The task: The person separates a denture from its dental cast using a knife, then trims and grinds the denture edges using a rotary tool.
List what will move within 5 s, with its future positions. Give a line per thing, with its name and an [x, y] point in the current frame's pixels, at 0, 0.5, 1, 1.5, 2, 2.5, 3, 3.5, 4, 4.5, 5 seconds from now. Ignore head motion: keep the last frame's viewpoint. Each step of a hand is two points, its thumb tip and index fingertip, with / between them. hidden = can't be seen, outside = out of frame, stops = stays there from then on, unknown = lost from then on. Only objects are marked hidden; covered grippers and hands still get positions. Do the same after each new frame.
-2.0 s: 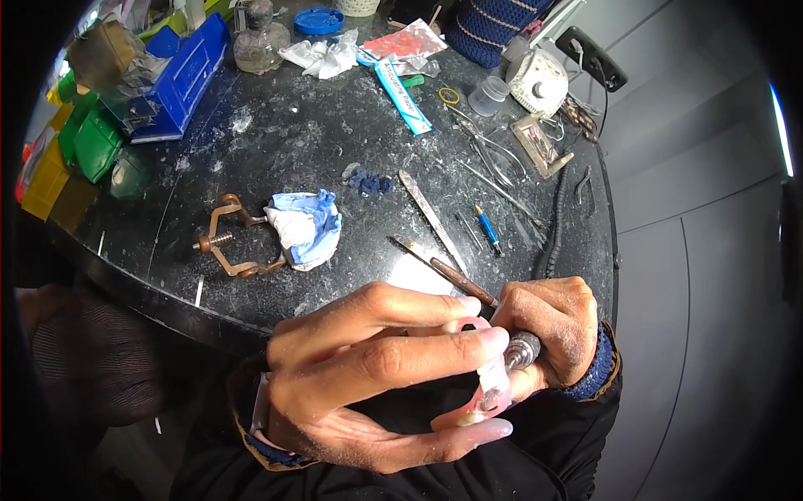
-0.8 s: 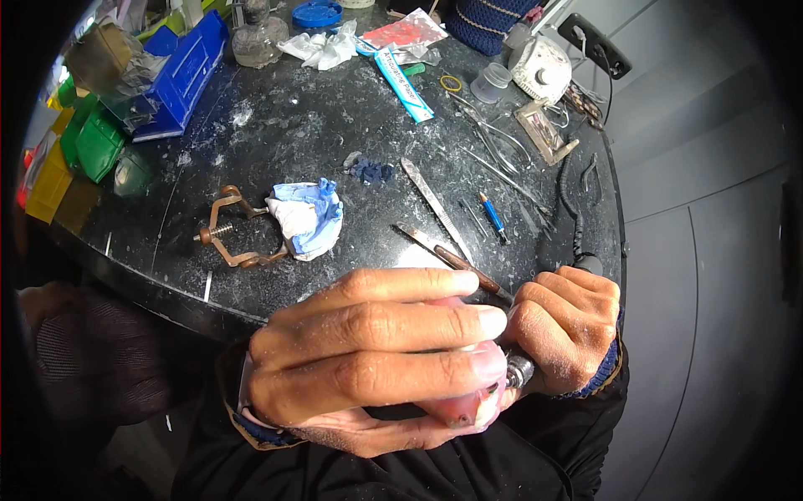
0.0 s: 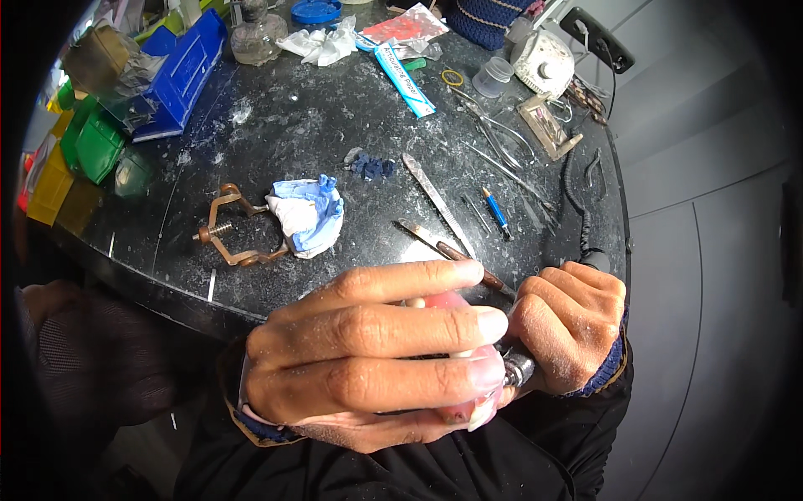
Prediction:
pink denture: [474, 401] [471, 370] [468, 377] [469, 383] [472, 366] [468, 365] [467, 351] [443, 319] [462, 319] [512, 319] [428, 338]
rotary handpiece with metal bur: [519, 364] [521, 368] [519, 370] [521, 359] [520, 351] [517, 353] [516, 345] [591, 353] [525, 402] [590, 362] [561, 354]
left hand: [477, 405]/[467, 371] [484, 413]/[462, 385] [476, 414]/[466, 391] [473, 409]/[450, 347] [458, 409]/[451, 320] [454, 409]/[442, 317] [453, 403]/[442, 305] [428, 329]/[442, 267] [426, 306]/[468, 243] [488, 332]/[521, 320] [468, 363]/[420, 311]
right hand: [463, 365]/[530, 326] [464, 366]/[537, 325] [460, 371]/[536, 324] [456, 371]/[532, 321] [456, 367]/[531, 319] [457, 368]/[533, 319] [459, 358]/[529, 313] [509, 331]/[510, 298] [495, 344]/[485, 307] [499, 347]/[516, 290] [472, 399]/[531, 315]

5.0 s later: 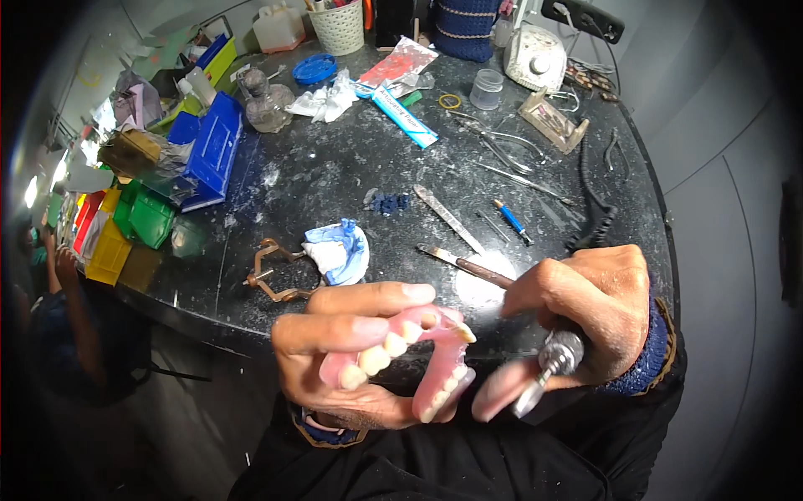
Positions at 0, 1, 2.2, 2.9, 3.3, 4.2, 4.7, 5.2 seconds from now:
pink denture: [414, 336] [427, 349] [432, 332] [430, 367] [433, 360] [416, 299] [405, 117] [393, 98]
rotary handpiece with metal bur: [563, 347] [521, 328] [570, 330] [539, 341] [507, 331] [535, 278] [486, 148] [486, 153]
left hand: [473, 361]/[380, 308] [455, 325]/[437, 326] [474, 346]/[416, 294] [412, 370]/[419, 322] [422, 368]/[431, 309] [391, 280]/[417, 235] [391, 79]/[430, 90] [384, 66]/[419, 100]
right hand: [479, 396]/[526, 311] [475, 365]/[539, 287] [480, 378]/[499, 278] [475, 391]/[539, 313] [457, 376]/[531, 299] [476, 332]/[544, 256] [422, 202]/[498, 149] unknown

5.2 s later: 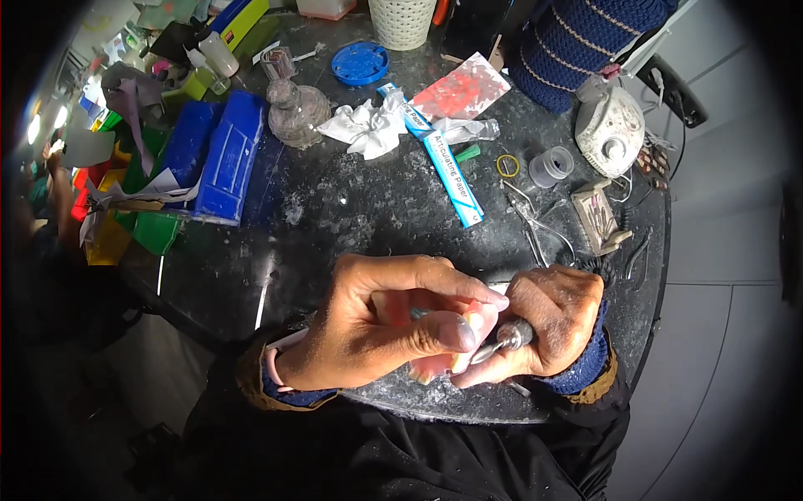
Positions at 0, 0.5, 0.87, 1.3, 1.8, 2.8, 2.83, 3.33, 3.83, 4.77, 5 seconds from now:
pink denture: [462, 336] [467, 355] [465, 351] [465, 359] [461, 347] [458, 338] [458, 339] [462, 354] [461, 362] stops
rotary handpiece with metal bur: [522, 338] [519, 344] [518, 346] [528, 344] [528, 336] [532, 325] [532, 326] [523, 341] [519, 343] [524, 346] [524, 353]
left hand: [468, 332]/[486, 295] [461, 362]/[488, 309] [461, 353]/[488, 302] [460, 365]/[491, 311] [467, 355]/[484, 297] [477, 351]/[478, 297] [477, 353]/[479, 296] [467, 371]/[495, 321] [458, 382]/[493, 325] [457, 380]/[478, 317] [461, 378]/[483, 318]

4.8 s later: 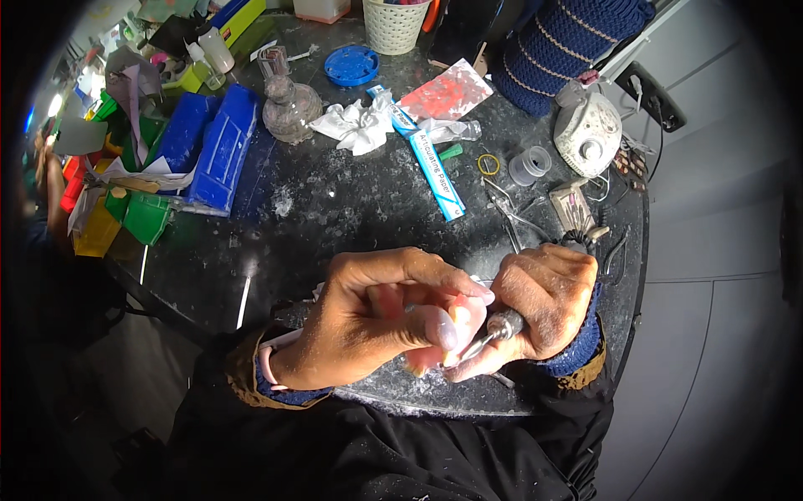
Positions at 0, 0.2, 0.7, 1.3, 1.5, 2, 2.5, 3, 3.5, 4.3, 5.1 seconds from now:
pink denture: [457, 326] [454, 329] [454, 319] [443, 312] [449, 309] [498, 298] [506, 313] [519, 320] [519, 317] [472, 305] [486, 316]
rotary handpiece with metal bur: [507, 323] [507, 330] [506, 333] [548, 324] [543, 355] [580, 348] [548, 325] [537, 337] [540, 331] [527, 336] [539, 343]
left hand: [448, 339]/[463, 287] [451, 339]/[468, 289] [458, 316]/[469, 275] [441, 296]/[444, 257] [435, 291]/[434, 254] [463, 366]/[474, 237] [461, 367]/[472, 340] [457, 353]/[477, 336] [457, 351]/[476, 336] [449, 332]/[459, 353] [453, 344]/[466, 359]
right hand: [445, 366]/[508, 301] [445, 371]/[508, 302] [449, 361]/[512, 296] [465, 377]/[518, 296] [461, 380]/[487, 294] [474, 364]/[509, 338] [476, 395]/[530, 324] [459, 380]/[497, 305] [468, 373]/[530, 305] [454, 365]/[522, 323] [457, 374]/[531, 328]

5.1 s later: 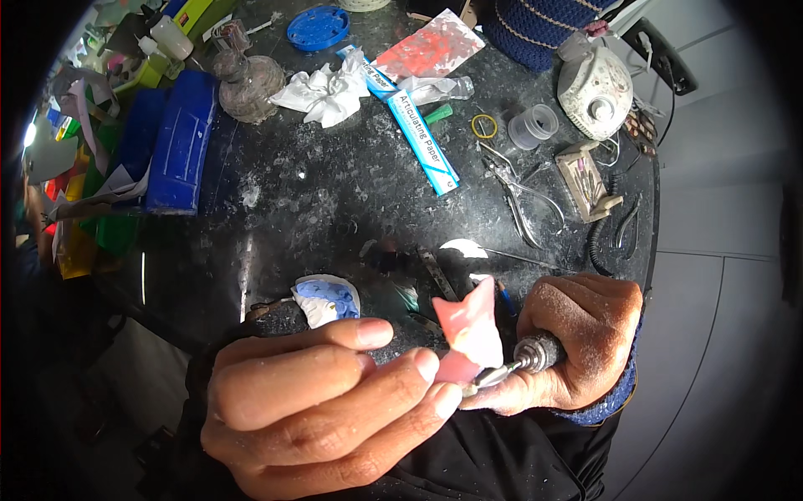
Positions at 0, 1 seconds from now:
pink denture: [472, 333] [487, 319]
left hand: [433, 367]/[446, 393] [409, 349]/[441, 388]
right hand: [444, 391]/[531, 329] [444, 385]/[547, 322]

